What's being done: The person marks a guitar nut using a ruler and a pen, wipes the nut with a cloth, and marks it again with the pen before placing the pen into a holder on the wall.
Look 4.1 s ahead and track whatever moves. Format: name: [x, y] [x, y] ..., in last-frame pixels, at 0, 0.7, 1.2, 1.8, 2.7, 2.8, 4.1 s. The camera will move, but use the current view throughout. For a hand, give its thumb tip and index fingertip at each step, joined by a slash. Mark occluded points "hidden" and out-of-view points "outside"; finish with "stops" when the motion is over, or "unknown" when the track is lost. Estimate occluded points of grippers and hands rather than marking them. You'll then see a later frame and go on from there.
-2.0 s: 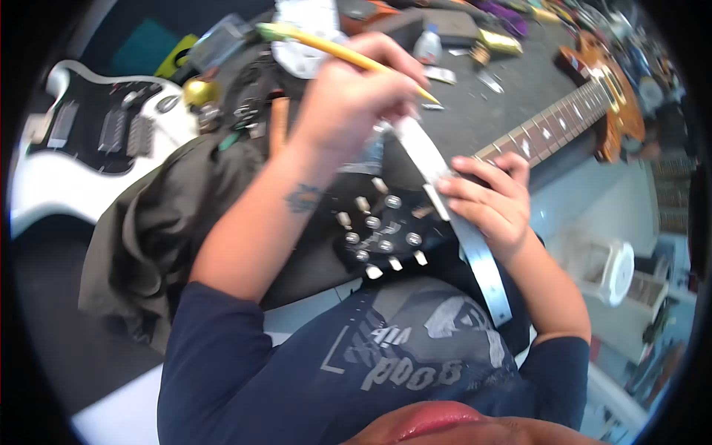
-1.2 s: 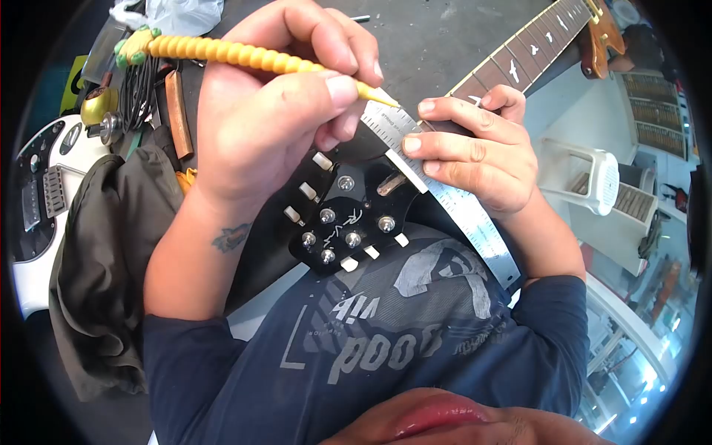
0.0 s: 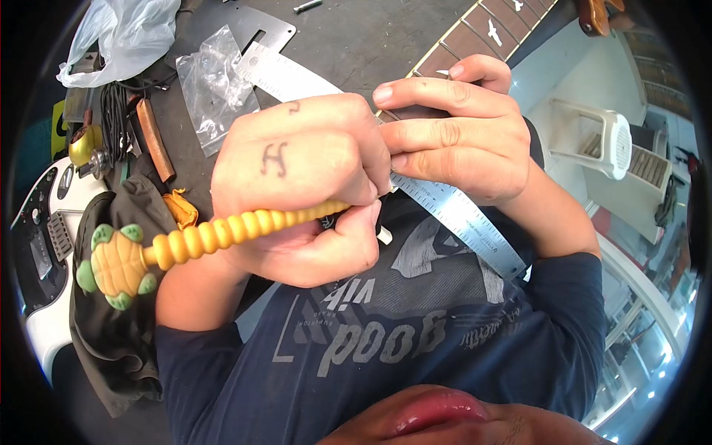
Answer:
yellow turtle-topped pen: [239, 228] [233, 233] [241, 237] [241, 236] [217, 205] [206, 188] [175, 165]
steel ruler: [414, 187] [411, 190] [411, 188] [410, 188] [411, 187] [412, 187] [395, 178]
left hand: [361, 198]/[355, 199] [356, 200]/[353, 200] [357, 201]/[360, 200] [359, 201]/[358, 198] [358, 201]/[337, 193] [350, 194]/[319, 180] [313, 161]/[290, 145]
right hand: [412, 165]/[407, 160] [418, 167]/[411, 164] [420, 169]/[414, 163] [420, 172]/[412, 163] [416, 167]/[422, 165] stops

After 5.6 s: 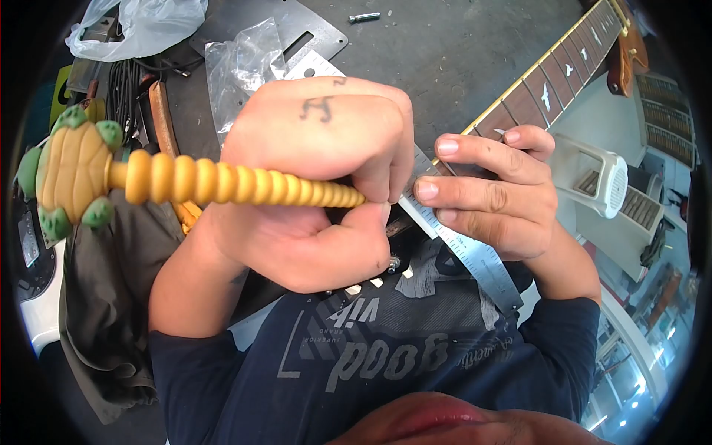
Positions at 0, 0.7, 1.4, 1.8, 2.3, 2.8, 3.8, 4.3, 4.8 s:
yellow turtle-topped pen: [217, 184] [273, 231] hidden hidden [158, 220] [265, 135] [283, 130] [277, 141] [263, 149]
steel ruler: [438, 226] [453, 236] [434, 28] [474, 249] [464, 237] [460, 238] stops
left hand: [376, 209]/[363, 195] [415, 201]/[463, 111] unknown
right hand: [450, 212]/[456, 217] [464, 216]/[459, 216] [473, 228]/[461, 250] [465, 224]/[453, 244] [451, 213]/[456, 219] [451, 215]/[453, 210] [446, 214]/[452, 212] [447, 213]/[453, 212] [457, 215]/[456, 209]

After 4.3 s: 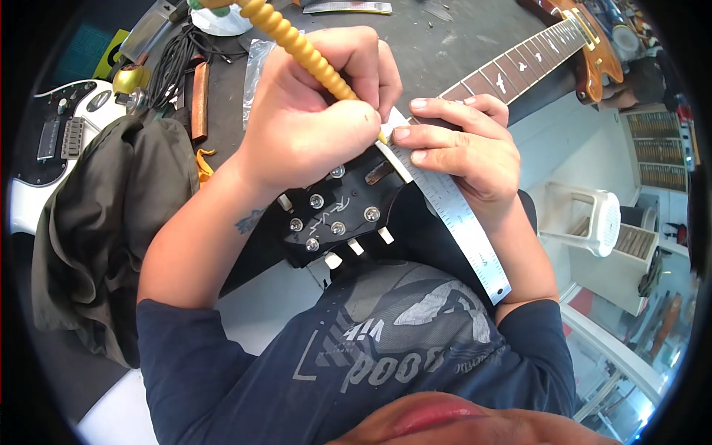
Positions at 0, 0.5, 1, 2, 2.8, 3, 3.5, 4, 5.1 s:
yellow turtle-topped pen: [303, 50] [293, 55] [284, 49] [269, 91] [258, 95] [255, 95] [253, 97] [252, 99] [258, 129]
steel ruler: [431, 182] [430, 182] [426, 180] [414, 175] stops
left hand: [364, 117]/[354, 107] [369, 126]/[359, 110] [365, 112]/[347, 96] [383, 129]/[364, 113] [378, 130]/[360, 113] [376, 129]/[358, 113] [373, 128]/[354, 115] [374, 128]/[355, 115] [380, 141]/[371, 122]

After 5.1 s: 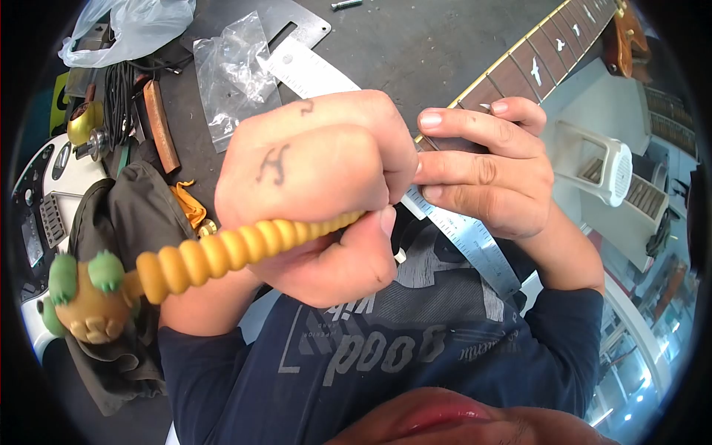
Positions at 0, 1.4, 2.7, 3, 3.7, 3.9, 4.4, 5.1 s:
yellow turtle-topped pen: [228, 249] [221, 236] [238, 247] [235, 246] [234, 244] [233, 241] [228, 237] [221, 237]

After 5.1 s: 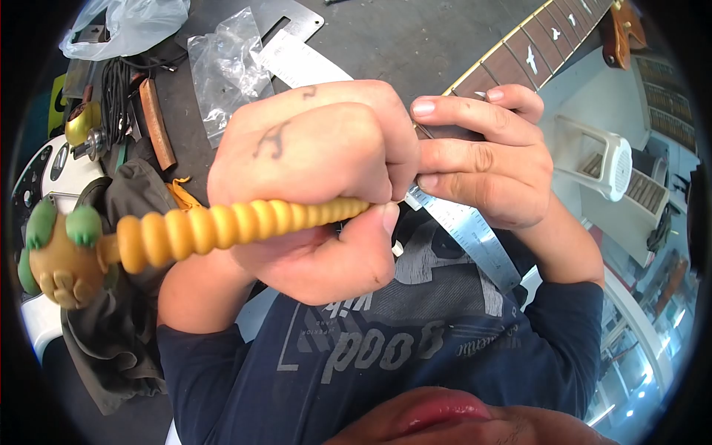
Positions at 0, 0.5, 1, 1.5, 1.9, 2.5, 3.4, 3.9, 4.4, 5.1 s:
yellow turtle-topped pen: [211, 228] [218, 209] [223, 205] [222, 207] [223, 212] [221, 209] [219, 200] [222, 201] stops
left hand: [387, 210]/[373, 194] [387, 212]/[373, 205] [390, 212]/[377, 205] [386, 215]/[373, 208] [388, 211]/[374, 206] [390, 210]/[374, 205] [387, 212]/[374, 205] [392, 211]/[374, 204] [391, 211]/[373, 204] [397, 215]/[379, 208]

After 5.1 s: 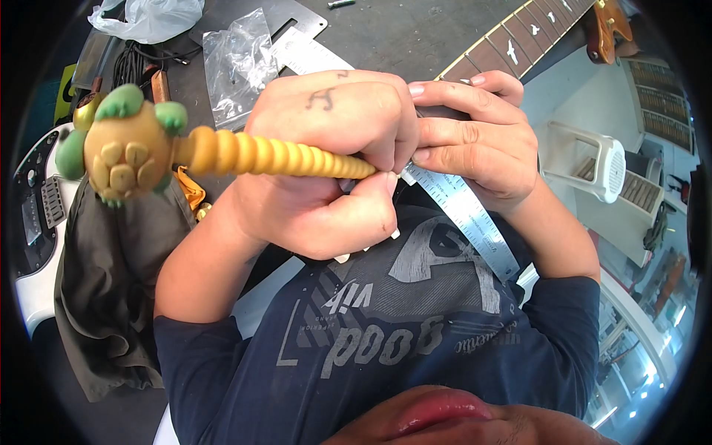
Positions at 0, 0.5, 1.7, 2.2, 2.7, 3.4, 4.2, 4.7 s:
yellow turtle-topped pen: [234, 152] [236, 151] [202, 46] outside [316, 2] [334, 9] [317, 27] [313, 21]
steel ruler: [424, 177] [425, 177] [493, 12] outside stops
left hand: [387, 176]/[371, 163] [389, 175]/[372, 162] [268, 4]/outside outside [289, 34]/[277, 17] [302, 27]/[288, 0] [332, 46]/[322, 13] [301, 40]/[299, 14]
right hand: [428, 156]/[428, 158] [431, 157]/[431, 160] outside outside [611, 407]/[625, 376] outside outside [533, 208]/[556, 180]

